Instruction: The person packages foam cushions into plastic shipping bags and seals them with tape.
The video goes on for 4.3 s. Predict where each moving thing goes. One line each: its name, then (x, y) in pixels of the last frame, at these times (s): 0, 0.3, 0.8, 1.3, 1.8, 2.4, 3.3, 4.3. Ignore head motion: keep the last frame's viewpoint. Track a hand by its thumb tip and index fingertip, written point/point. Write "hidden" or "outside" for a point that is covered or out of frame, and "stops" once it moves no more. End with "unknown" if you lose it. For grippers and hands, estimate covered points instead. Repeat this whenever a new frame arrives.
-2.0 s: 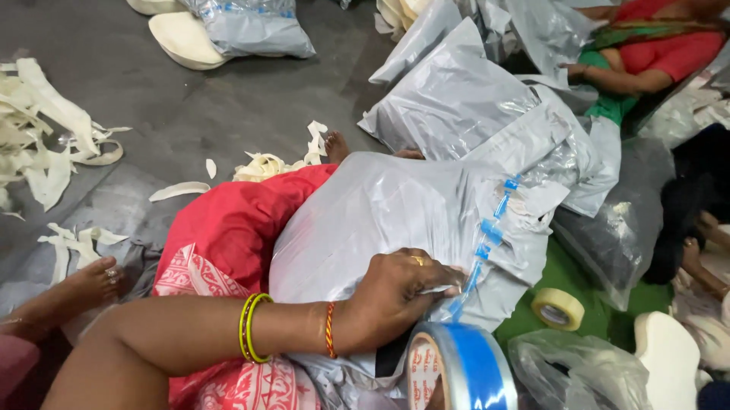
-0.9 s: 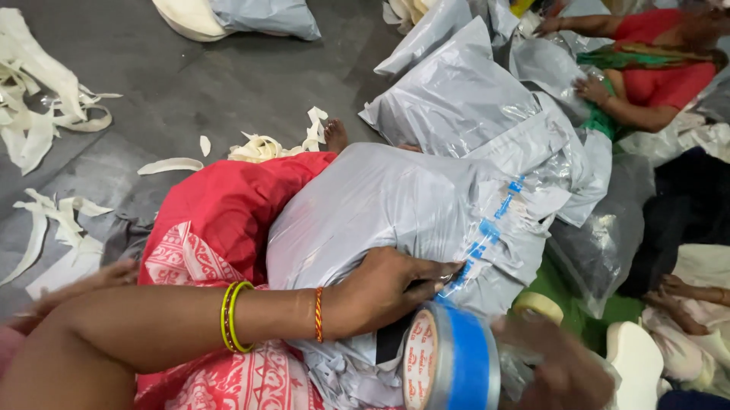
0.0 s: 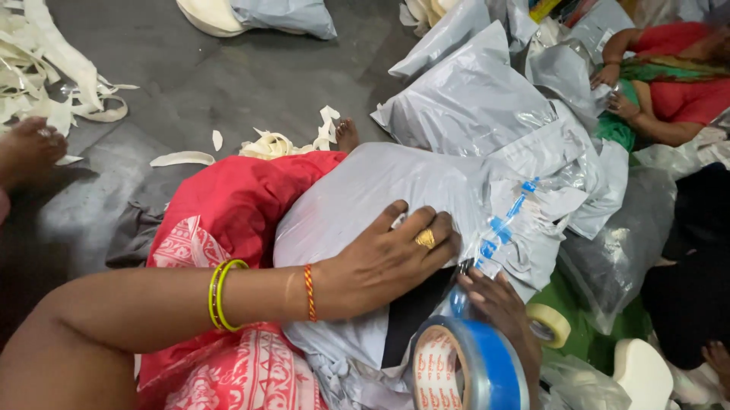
left hand: (429, 263)/(450, 238) (444, 271)/(454, 239) (463, 261)/(457, 241) (452, 260)/(459, 237) (419, 293)/(441, 276) (425, 318)/(441, 311) (427, 341)/(450, 325) (423, 339)/(439, 332)
right hand: (468, 323)/(477, 292) (473, 337)/(478, 303) (465, 269)/(469, 229) (478, 266)/(476, 249) (459, 264)/(454, 246) (471, 289)/(468, 282) (483, 324)/(475, 302) (467, 306)/(471, 297)

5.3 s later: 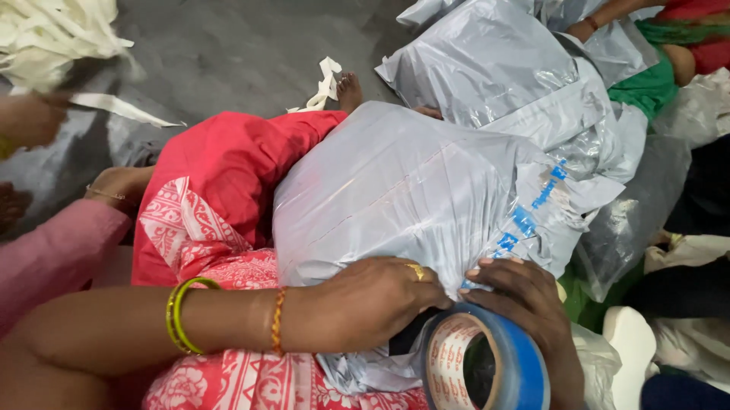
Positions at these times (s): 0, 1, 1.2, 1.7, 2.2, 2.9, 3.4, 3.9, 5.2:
stuffed grey shipping bag: (420, 214) (429, 213) (428, 213) (431, 213) (434, 213) (436, 215) (438, 214) (443, 215) (431, 222)
left hand: (417, 316)/(442, 309) (400, 341)/(398, 320) (404, 354)/(409, 296) (402, 361)/(437, 299) (411, 327)/(427, 317) (429, 346)/(442, 338) (422, 353)/(436, 345) (418, 355)/(437, 347) (406, 333)/(449, 295)
right hand: (482, 323)/(469, 290) (473, 317)/(471, 285) (471, 317)/(468, 284) (472, 323)/(469, 286) (475, 321)/(473, 281) (467, 321)/(470, 285) (470, 315)/(477, 284) (542, 389)/(521, 375) unknown

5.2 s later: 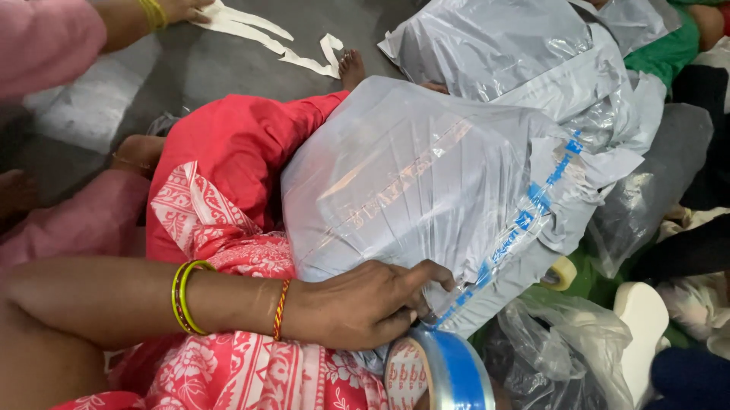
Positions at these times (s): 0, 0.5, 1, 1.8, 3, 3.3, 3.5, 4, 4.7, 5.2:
stuffed grey shipping bag: (433, 205) (430, 206) (435, 206) (433, 198) (463, 211) (485, 211) (487, 210) (492, 203) (491, 146) (497, 140)
blue printed tape roll: hidden hidden (450, 371) (450, 371) (438, 358) (457, 330) (429, 353) (357, 376) (360, 281) (386, 273)
left hand: (405, 321)/(451, 283) (416, 323)/(472, 275) (401, 323)/(438, 320) (395, 331)/(432, 307) (406, 337)/(423, 298) (435, 366)/(441, 277) (418, 389)/(432, 289) outside/(379, 294) (380, 278)/(376, 248) (406, 249)/(384, 248)

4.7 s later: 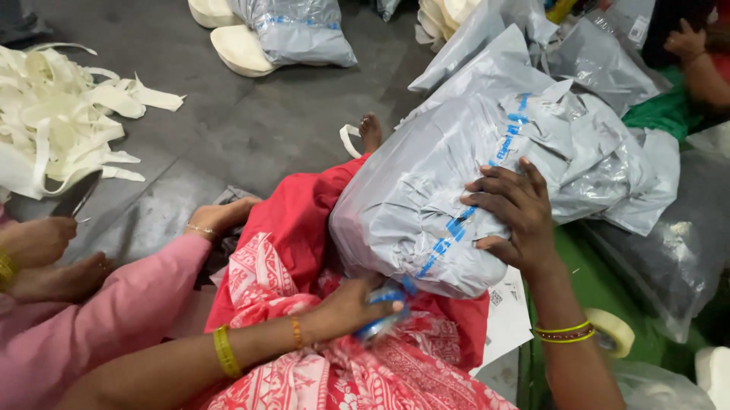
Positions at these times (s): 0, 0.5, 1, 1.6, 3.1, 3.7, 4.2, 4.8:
stuffed grey shipping bag: (451, 182) (454, 183) (455, 181) (467, 150) (437, 81) (452, 114) (491, 142) (458, 155)
blue printed tape roll: (382, 313) (404, 306) (415, 302) (428, 283) (448, 125) (450, 173) (463, 205) (423, 213)
left hand: (399, 307)/(394, 287) (418, 282)/(402, 286) (428, 288)/(407, 293) (437, 282)/(427, 256) (459, 105)/(452, 93) (459, 147)/(455, 137) (475, 187)/(475, 171) (445, 203)/(433, 185)
right hand: (472, 246)/(467, 197) (426, 293)/(428, 256) (441, 279)/(460, 252) (461, 217)/(497, 181) (517, 33)/(560, 13) (545, 99)/(576, 104) (579, 169)/(604, 182) (559, 140)/(579, 149)

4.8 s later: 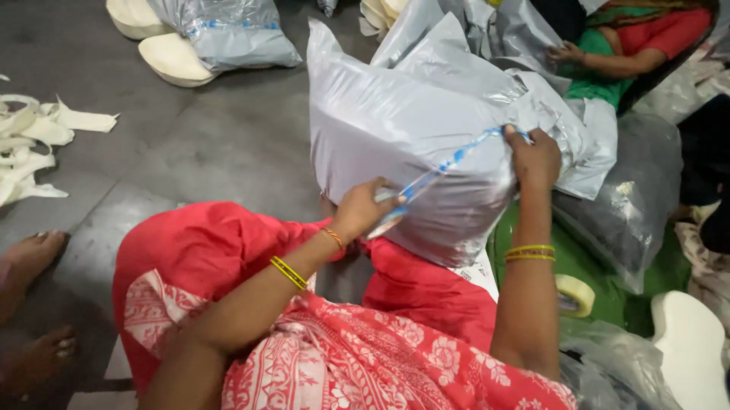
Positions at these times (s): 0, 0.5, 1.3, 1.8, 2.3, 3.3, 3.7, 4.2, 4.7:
stuffed grey shipping bag: (416, 154) (415, 150) (418, 141) (419, 126) (413, 129) (411, 121) (415, 127) (401, 180) (391, 190)
blue printed tape roll: (386, 214) (367, 261) (381, 252) (401, 211) (411, 208) (389, 211) (397, 219) (401, 190) (403, 196)
left hand: (405, 201)/(392, 185) (379, 234)/(370, 244) (391, 224)/(386, 235) (396, 183)/(406, 199) (367, 186)/(366, 207) (315, 179)/(301, 163) (310, 171)/(301, 157) (284, 151)/(278, 158) (255, 151)/(243, 156)
right hand: (507, 129)/(527, 137) (510, 121)/(526, 140) (535, 124)/(529, 132) (388, 230)/(408, 215) (404, 214)/(409, 211) (475, 193)/(498, 181) (480, 203)/(497, 192) (525, 209)/(514, 207) (523, 257)/(513, 219)

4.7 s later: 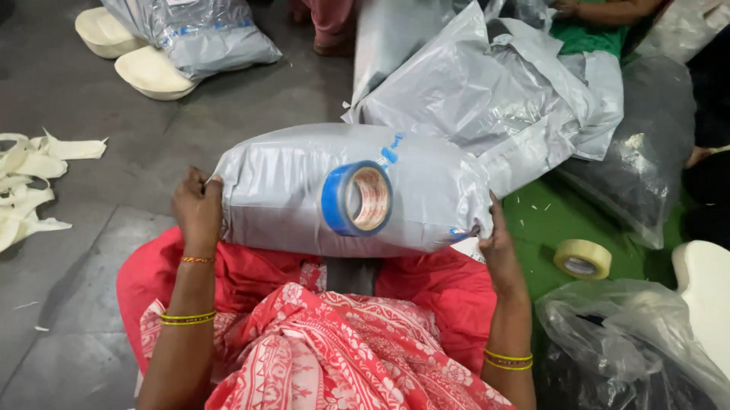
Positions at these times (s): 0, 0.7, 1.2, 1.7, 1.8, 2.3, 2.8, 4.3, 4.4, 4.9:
stuffed grey shipping bag: (354, 190) (310, 201) (292, 173) (299, 129) (296, 125) (294, 123) (281, 111) (364, 147) (363, 146) (375, 150)
blue printed tape roll: (356, 198) (289, 176) (304, 158) (345, 227) (352, 246) (352, 213) (330, 206) (401, 187) (408, 190) (385, 283)
left hand: (218, 179)/(208, 186) (250, 164)/(249, 144) (310, 160)/(294, 121) (355, 235)/(334, 203) (355, 238)/(340, 215) (350, 186)/(350, 204) (155, 189)/(165, 176) (285, 140)/(245, 126) (286, 140)/(246, 127) (290, 140)/(252, 128)
right hand: (495, 235)/(487, 193) (401, 201)/(414, 144) (382, 158)/(384, 99) (378, 89)/(388, 44) (379, 85)/(388, 41) (378, 61)/(386, 39) (433, 107)/(420, 99) (391, 205)/(407, 198) (396, 208)/(401, 210) (380, 277)/(380, 280)

